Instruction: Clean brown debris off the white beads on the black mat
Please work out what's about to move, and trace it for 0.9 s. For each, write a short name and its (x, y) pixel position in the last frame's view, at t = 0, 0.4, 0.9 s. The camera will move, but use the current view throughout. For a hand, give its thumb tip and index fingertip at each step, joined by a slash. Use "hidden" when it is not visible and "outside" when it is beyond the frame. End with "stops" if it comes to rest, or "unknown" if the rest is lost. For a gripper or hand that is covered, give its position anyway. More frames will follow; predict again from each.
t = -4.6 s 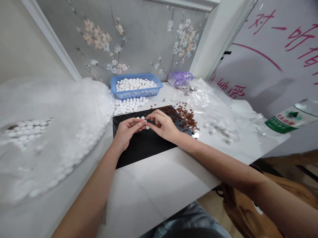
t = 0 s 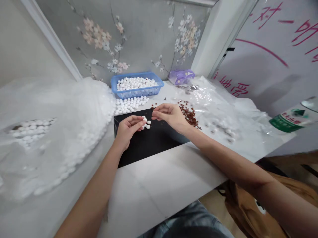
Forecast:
right hand: (151, 114)/(154, 112) (149, 117)/(151, 118) (150, 119)/(149, 121)

